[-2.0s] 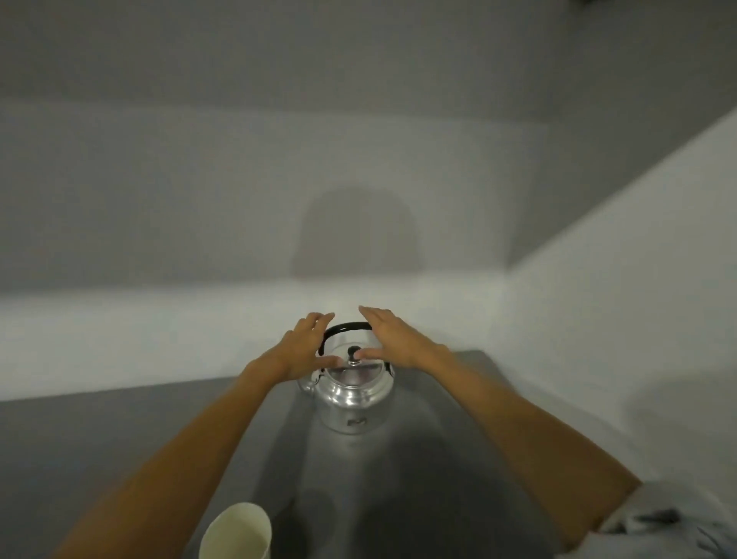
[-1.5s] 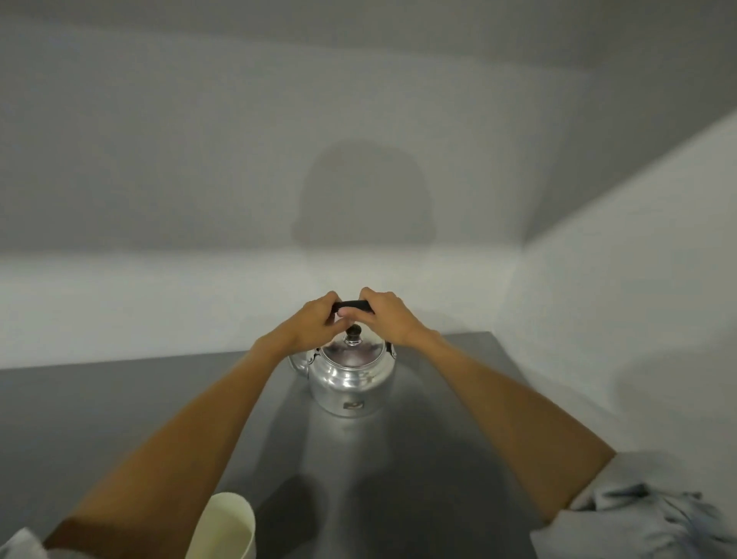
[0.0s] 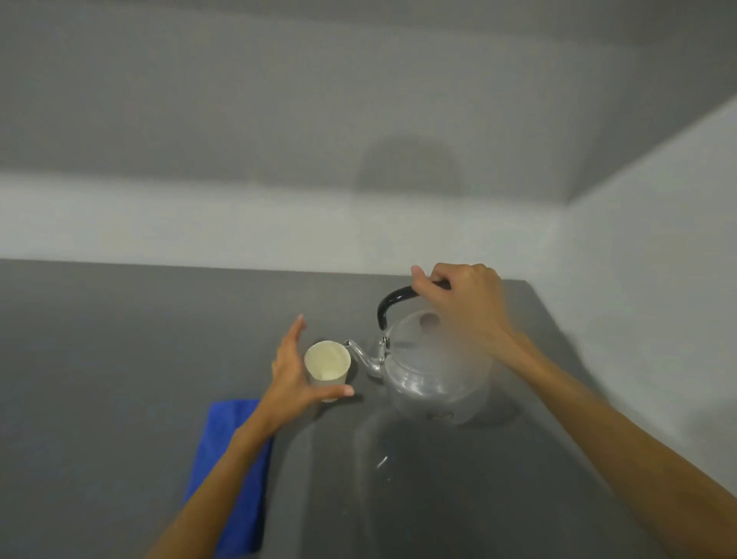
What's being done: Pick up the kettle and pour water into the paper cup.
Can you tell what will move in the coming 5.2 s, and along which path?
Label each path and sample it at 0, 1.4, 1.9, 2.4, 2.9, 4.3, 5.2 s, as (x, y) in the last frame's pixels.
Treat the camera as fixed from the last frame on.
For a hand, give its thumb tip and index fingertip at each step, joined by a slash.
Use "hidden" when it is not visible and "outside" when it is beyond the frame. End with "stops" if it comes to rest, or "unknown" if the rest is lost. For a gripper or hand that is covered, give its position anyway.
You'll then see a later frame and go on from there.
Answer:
silver kettle with black handle: (435, 367) (412, 357) stops
left hand: (355, 393)/(304, 316) (344, 392)/(318, 360) stops
right hand: (415, 270)/(444, 302) (377, 282)/(408, 301) stops

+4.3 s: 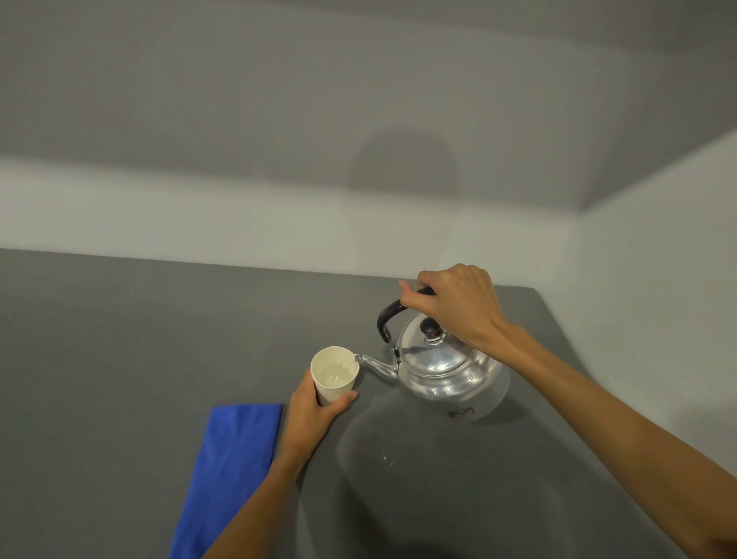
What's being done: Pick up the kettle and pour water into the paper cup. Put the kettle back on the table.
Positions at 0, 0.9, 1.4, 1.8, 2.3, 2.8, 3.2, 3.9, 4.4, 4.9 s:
silver kettle with black handle: (450, 368) (451, 366) (452, 366) (453, 361) (451, 361) (461, 350) (442, 332) (420, 298) (419, 283) (419, 287)
left hand: (357, 393)/(331, 359) (358, 394)/(332, 359) (358, 394)/(332, 359) (358, 393)/(333, 358) (360, 396)/(333, 360) (290, 346)/(300, 326) (438, 247)/(435, 252) (415, 234)/(416, 262) (414, 221)/(418, 244) (425, 224)/(417, 245)
right hand: (402, 281)/(436, 301) (402, 279)/(438, 300) (402, 277)/(438, 299) (402, 274)/(438, 295) (410, 271)/(442, 296) (472, 249)/(500, 279) (446, 250)/(463, 275) (426, 242)/(436, 261) (427, 228)/(434, 247) (431, 230)/(430, 248)

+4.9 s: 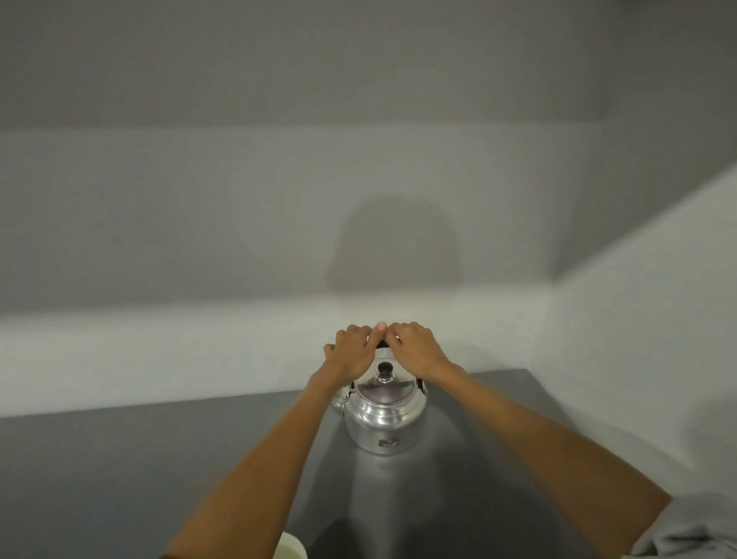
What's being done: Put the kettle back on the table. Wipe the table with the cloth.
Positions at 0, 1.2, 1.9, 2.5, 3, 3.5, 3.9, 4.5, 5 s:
silver kettle with black handle: (385, 411) (328, 526) stops
left hand: (381, 321)/(378, 344) outside outside outside outside outside outside outside outside
right hand: (390, 327)/(394, 348) outside outside outside outside outside outside outside outside

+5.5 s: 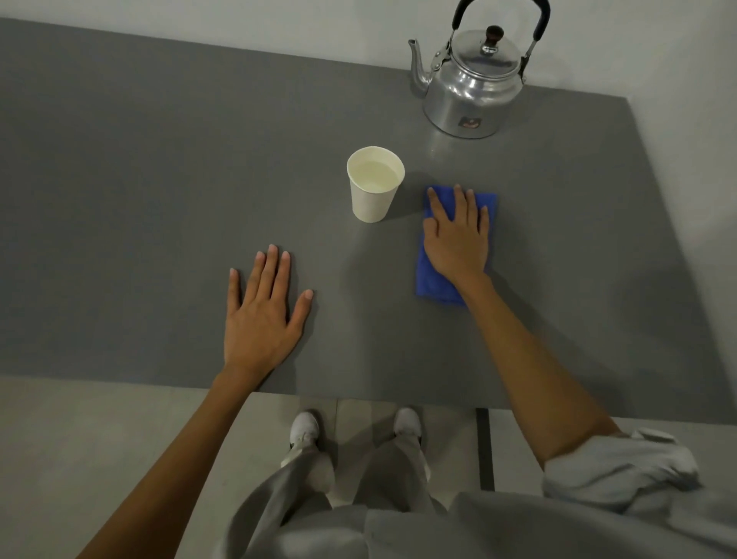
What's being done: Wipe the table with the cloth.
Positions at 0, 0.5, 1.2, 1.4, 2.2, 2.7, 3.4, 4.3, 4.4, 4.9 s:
folded blue cloth: (456, 246) (417, 339) (430, 253) (410, 327) (470, 207) (483, 356) (361, 360) (307, 313) (313, 296) (315, 371)
left hand: (307, 291)/(283, 253) (293, 301)/(266, 262) (295, 292)/(268, 253) (288, 298)/(261, 258) (306, 296)/(281, 256) (302, 300)/(275, 260) (298, 294)/(273, 256) (329, 276)/(298, 245) (335, 262)/(302, 232) (349, 367)/(337, 321)
right hand: (434, 218)/(437, 189) (394, 315)/(387, 277) (405, 232)/(404, 200) (384, 304)/(378, 267) (448, 185)/(448, 160) (457, 330)/(453, 291) (333, 339)/(327, 299) (417, 298)/(421, 271) (444, 302)/(451, 272) (442, 315)/(457, 282)

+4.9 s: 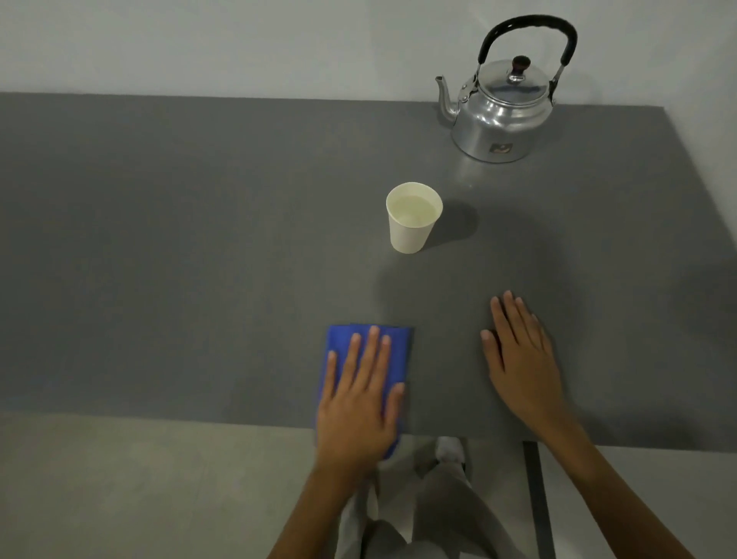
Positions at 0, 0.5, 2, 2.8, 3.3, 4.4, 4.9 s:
folded blue cloth: (363, 391) (309, 261) (277, 369) (360, 388) (317, 320) (305, 370) (283, 309)
left hand: (396, 387)/(381, 341) (331, 236)/(304, 210) (309, 367)/(299, 323) (389, 406)/(389, 357) (348, 292)/(332, 256) (323, 386)/(315, 358) (284, 349)/(262, 323)
right hand: (487, 332)/(498, 299) (469, 321)/(485, 287) (477, 324)/(496, 292) (475, 327)/(492, 295) (471, 315)/(488, 285) (273, 319)/(275, 299) (273, 251)/(264, 244)

